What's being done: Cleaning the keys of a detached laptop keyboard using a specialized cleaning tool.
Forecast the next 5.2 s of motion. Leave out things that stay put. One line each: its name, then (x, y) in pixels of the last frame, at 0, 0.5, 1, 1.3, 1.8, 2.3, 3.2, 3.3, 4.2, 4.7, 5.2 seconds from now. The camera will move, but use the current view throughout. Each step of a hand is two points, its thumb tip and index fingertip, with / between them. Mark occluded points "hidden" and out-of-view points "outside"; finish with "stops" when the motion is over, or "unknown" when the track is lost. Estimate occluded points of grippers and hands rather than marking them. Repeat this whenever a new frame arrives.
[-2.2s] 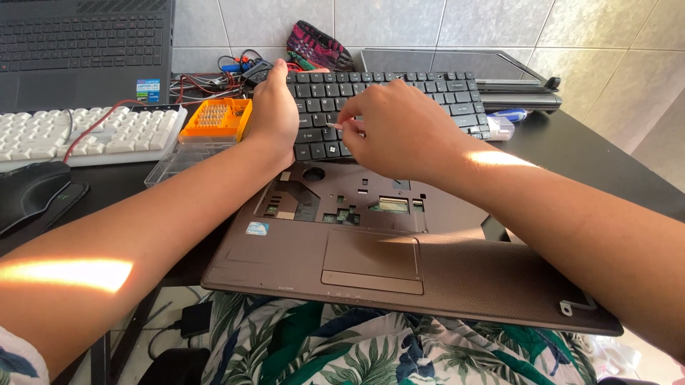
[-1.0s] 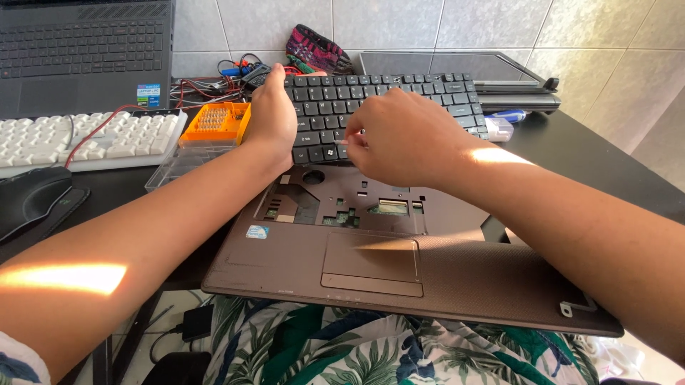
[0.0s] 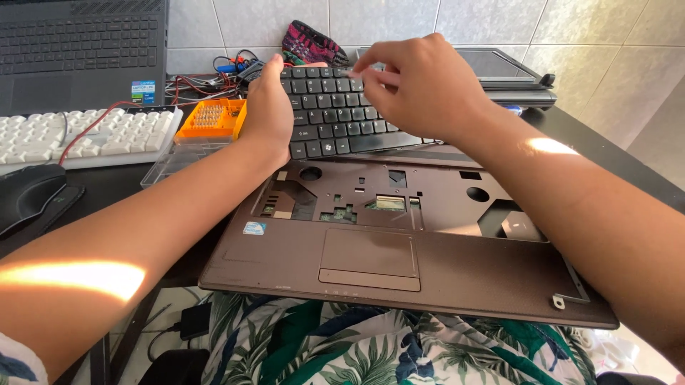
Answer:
pink pen-shaped cleaning tool: (384, 78) (370, 75) (363, 90) (361, 100) (365, 102) (368, 109) (372, 119) (372, 125) (369, 131) (390, 74) (382, 76)
right hand: (378, 77)/(360, 82) (351, 70)/(343, 69) (354, 89)/(342, 87) (353, 103)/(340, 99) (364, 102)/(349, 105) (362, 112)/(354, 114) (372, 120)/(365, 134) (372, 129)/(365, 138) (355, 139)/(365, 146) (381, 68)/(366, 76) (366, 69)/(353, 71)

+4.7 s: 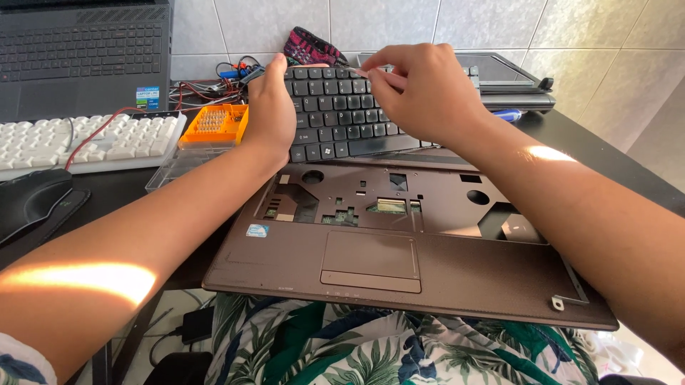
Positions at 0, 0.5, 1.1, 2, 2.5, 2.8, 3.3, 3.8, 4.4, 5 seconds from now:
pink pen-shaped cleaning tool: (390, 79) (382, 82) (374, 89) (373, 100) (373, 111) (373, 119) (376, 123) (370, 131) (370, 143) (377, 126)
left hand: (275, 59)/(282, 68) (278, 55)/(288, 70) (277, 56)/(291, 70) (275, 60)/(286, 73) (272, 64)/(281, 82) (270, 65)/(279, 81) (272, 65)/(281, 81) (265, 67)/(281, 88) (269, 65)/(282, 84) (268, 66)/(274, 94)
right hand: (381, 73)/(366, 81) (366, 74)/(354, 76) (362, 88)/(352, 84) (373, 103)/(359, 102) (367, 115)/(358, 120) (372, 123)/(361, 131) (382, 123)/(372, 137) (370, 134)/(362, 148) (371, 145)/(367, 156) (379, 126)/(368, 140)

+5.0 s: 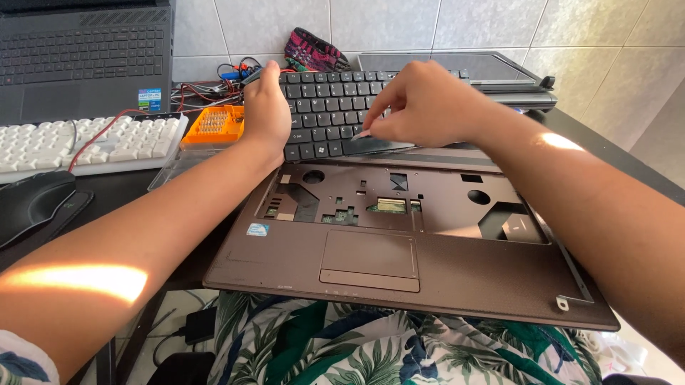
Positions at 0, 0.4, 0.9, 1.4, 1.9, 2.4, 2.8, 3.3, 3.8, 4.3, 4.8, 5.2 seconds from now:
detached black laptop keyboard: (374, 114) (374, 113) (373, 114) (380, 110) (378, 113) (376, 114) (375, 114) (376, 113) (375, 111) (375, 110) (359, 85) (368, 104)
pink pen-shaped cleaning tool: (377, 126) (386, 126) (390, 101) (391, 78) (386, 101) (388, 117) (388, 126) (424, 103) (472, 164) (522, 114) (475, 236) (478, 93)
brown laptop base: (391, 227) (391, 227) (391, 227) (391, 227) (391, 227) (391, 227) (391, 227) (391, 227) (391, 227) (391, 227) (382, 210) (385, 209)
left hand: (268, 67)/(275, 95) (269, 68)/(263, 98) (268, 68)/(263, 96) (272, 57)/(270, 93) (273, 68)/(270, 99) (273, 70)/(265, 99) (273, 70)/(273, 96) (274, 70)/(264, 98) (274, 64)/(262, 95) (270, 63)/(260, 96) (245, 66)/(255, 78) (260, 63)/(270, 76)
right hand: (379, 125)/(368, 140) (390, 121)/(383, 135) (387, 105)/(371, 113) (376, 78)/(362, 78) (383, 107)/(370, 112) (386, 121)/(383, 130) (389, 128)/(385, 136) (401, 102)/(402, 90) (456, 164)/(441, 155) (496, 121)/(558, 150) (503, 292)/(488, 250) (491, 90)/(494, 149)

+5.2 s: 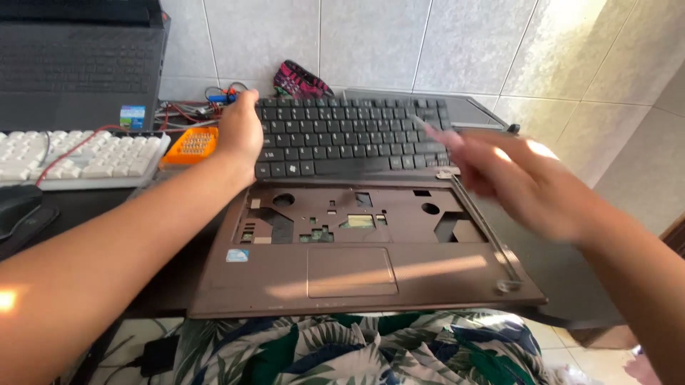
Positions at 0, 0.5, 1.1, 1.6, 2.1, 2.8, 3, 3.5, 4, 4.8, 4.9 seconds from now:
detached black laptop keyboard: (351, 138) (347, 140) (351, 143) (346, 143) (347, 142) (349, 142) (350, 142) (343, 138) (336, 138) stops
pink pen-shaped cleaning tool: (448, 140) (381, 122) (383, 137) (379, 157) (381, 161) (406, 154) (413, 152) (428, 150) (441, 148) (461, 102) (451, 106)
left hand: (250, 93)/(259, 104) (256, 90)/(260, 101) (256, 95)/(247, 122) (250, 100)/(238, 123) (250, 99)/(240, 124) (253, 99)/(243, 124) (254, 99)/(243, 124) (245, 92)/(246, 111) (240, 94)/(246, 104) (239, 95)/(245, 106) (239, 94)/(245, 111)
right hand: (459, 139)/(463, 191) (374, 123)/(359, 112) (371, 134)/(362, 135) (370, 157)/(363, 165) (372, 160)/(367, 167) (398, 151)/(397, 158) (408, 148)/(408, 158) (422, 145)/(428, 160) (436, 144)/(440, 157) (458, 100)/(457, 105) (448, 105)/(445, 108)

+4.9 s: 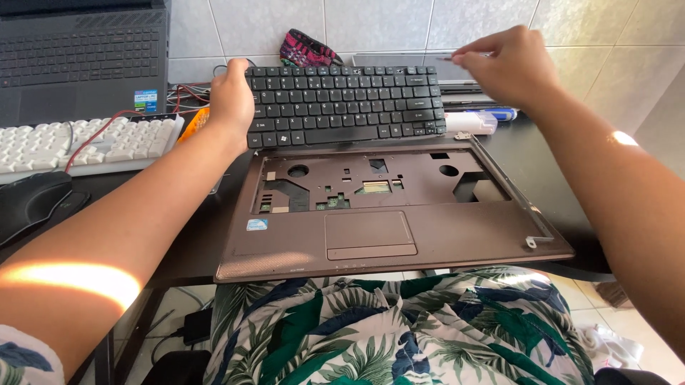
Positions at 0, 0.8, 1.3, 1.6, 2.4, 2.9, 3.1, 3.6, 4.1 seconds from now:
detached black laptop keyboard: (344, 105) (353, 99) (353, 101) (350, 100) (343, 99) (332, 73) (339, 60) (350, 65) (366, 59)
pink pen-shaped cleaning tool: (464, 58) (416, 77) (432, 70) (450, 65) (456, 65) (485, 45) (459, 33) (472, 44) hidden
left hand: (240, 64)/(249, 82) (250, 44)/(237, 82) (271, 46)/(245, 88) (266, 47)/(237, 86) (258, 47)/(230, 85) (228, 39)/(212, 77) (227, 48)/(238, 71) (245, 50)/(254, 81) (294, 65)/(254, 76)
right hand: (461, 57)/(458, 61) (400, 75)/(394, 76) (425, 69)/(417, 72) (444, 60)/(443, 67) (450, 60)/(451, 67) (475, 40)/(477, 38) (458, 33)/(458, 65) (437, 47)/(454, 58) (438, 48)/(469, 59)

